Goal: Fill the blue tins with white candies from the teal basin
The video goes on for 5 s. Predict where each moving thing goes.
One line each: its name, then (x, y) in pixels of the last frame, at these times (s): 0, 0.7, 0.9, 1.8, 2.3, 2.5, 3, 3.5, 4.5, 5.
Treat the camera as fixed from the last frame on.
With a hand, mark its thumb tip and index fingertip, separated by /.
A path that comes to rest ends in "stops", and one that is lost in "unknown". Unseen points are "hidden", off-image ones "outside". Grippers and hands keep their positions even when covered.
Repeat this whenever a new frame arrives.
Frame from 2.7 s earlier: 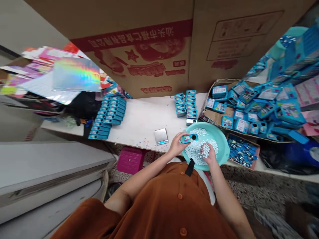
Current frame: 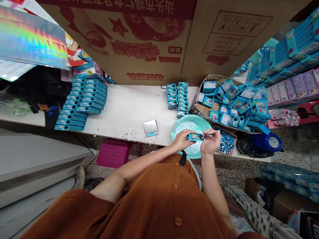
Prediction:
blue candy tin: (194, 137) (189, 137) (189, 139) (189, 141) (190, 140) (190, 141) (191, 142) (186, 135) (174, 108) (173, 107)
left hand: (195, 142)/(197, 133) (190, 141)/(190, 133) (190, 142)/(192, 135) (190, 145)/(193, 139) (192, 145)/(195, 138) (193, 145)/(196, 138) (192, 144)/(193, 137) (187, 138)/(186, 131) (183, 109)/(179, 104) (213, 119)/(222, 113)
right hand: (218, 130)/(209, 133) (194, 137)/(195, 136) unknown

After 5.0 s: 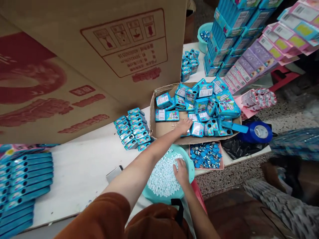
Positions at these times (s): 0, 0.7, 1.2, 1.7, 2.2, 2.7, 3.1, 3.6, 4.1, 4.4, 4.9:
blue candy tin: (186, 129) (182, 132) (150, 154) (109, 198) (122, 191) (130, 189) (141, 190) (151, 191) (151, 192) (152, 191) (154, 190)
left hand: (185, 134)/(192, 124) (182, 132)/(186, 130) (145, 167)/(149, 143) (100, 203)/(114, 183) (121, 191)/(124, 182) (131, 198)/(130, 183) (140, 199)/(142, 185) (154, 199)/(157, 185) (156, 198)/(158, 185) (157, 197)/(158, 183) (159, 197)/(159, 183)
right hand: (175, 165)/(174, 160) (174, 166)/(174, 161) (174, 162)/(175, 157) (154, 162)/(157, 152) (151, 180)/(154, 179) (154, 171)/(156, 175) (167, 171)/(165, 175) (165, 183)/(163, 190) (163, 187)/(158, 193) (162, 186)/(157, 193) (164, 187)/(155, 196)

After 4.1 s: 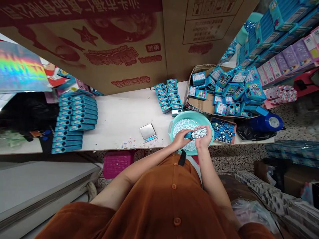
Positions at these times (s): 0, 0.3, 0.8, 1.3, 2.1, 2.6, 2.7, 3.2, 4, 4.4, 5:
blue candy tin: (188, 135) (189, 135) (191, 134) (192, 134) (188, 142) (192, 138) (192, 138) (180, 138) (180, 134) (186, 135) (189, 133)
left hand: (192, 140)/(194, 132) (193, 139)/(195, 131) (194, 139)/(196, 130) (195, 139)/(197, 130) (192, 147)/(193, 138) (196, 143)/(197, 134) (196, 142)/(196, 132) (182, 143)/(179, 136) (181, 138)/(179, 131) (187, 138)/(189, 130) (192, 136)/(192, 128)
right hand: (208, 126)/(203, 130) (208, 125)/(203, 129) (211, 125)/(203, 129) (213, 125)/(203, 131) (211, 139)/(194, 143) (213, 133)/(195, 136) (212, 133)/(194, 136) (189, 128)/(189, 127) (192, 125)/(190, 128) (199, 120)/(196, 125) (204, 122)/(198, 126)

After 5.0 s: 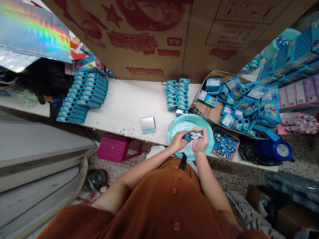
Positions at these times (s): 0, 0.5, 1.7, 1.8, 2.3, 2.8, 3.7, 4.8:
blue candy tin: (187, 137) (190, 139) (183, 134) (172, 128) (166, 114) (172, 107) hidden hidden
left hand: (190, 140)/(192, 132) (191, 142)/(195, 134) (184, 140)/(182, 130) (174, 132)/(171, 125) (164, 118)/(164, 112) (177, 110)/(174, 103) (255, 128)/(248, 124) (222, 121)/(232, 115)
right hand: (206, 129)/(198, 132) (210, 130)/(200, 134) (221, 138)/(210, 140) (217, 137)/(209, 139) (193, 139)/(189, 141) (190, 139)/(188, 139) (197, 144)/(196, 144) (198, 143)/(195, 143)

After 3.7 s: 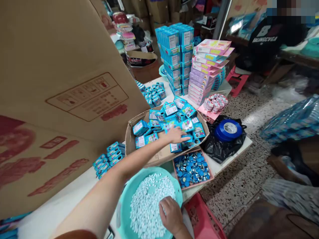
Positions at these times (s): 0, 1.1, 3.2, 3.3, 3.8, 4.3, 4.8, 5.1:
blue candy tin: hidden (169, 145) (114, 235) (120, 236) (146, 219) (145, 217) stops
left hand: (189, 139)/(185, 137) (167, 153)/(171, 140) outside/(115, 235) outside/(119, 232) (148, 226)/(146, 211) (151, 222)/(147, 208) stops

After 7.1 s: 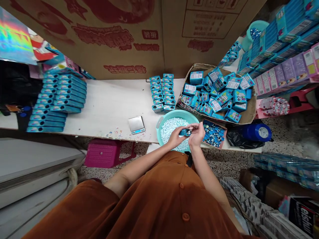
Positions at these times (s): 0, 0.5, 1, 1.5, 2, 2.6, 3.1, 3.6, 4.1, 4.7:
blue candy tin: (185, 133) (185, 132) (181, 126) (182, 135) (171, 137) (169, 136) (169, 138) (172, 139) (184, 136) (179, 133)
left hand: (188, 136)/(188, 128) (188, 136)/(188, 128) (184, 131)/(179, 125) (181, 137)/(177, 126) (174, 141)/(168, 133) (172, 140)/(167, 132) (170, 143)/(169, 133) (174, 144)/(173, 135) (188, 141)/(184, 132) (184, 140)/(179, 129)
right hand: (202, 123)/(192, 126) (201, 125)/(192, 132) (206, 127)/(199, 124) (182, 131)/(176, 130) (183, 133)/(184, 131) (176, 137)/(177, 139) (193, 133)/(191, 135) (195, 130)/(194, 133) (200, 122)/(197, 126) (199, 121)/(193, 127)

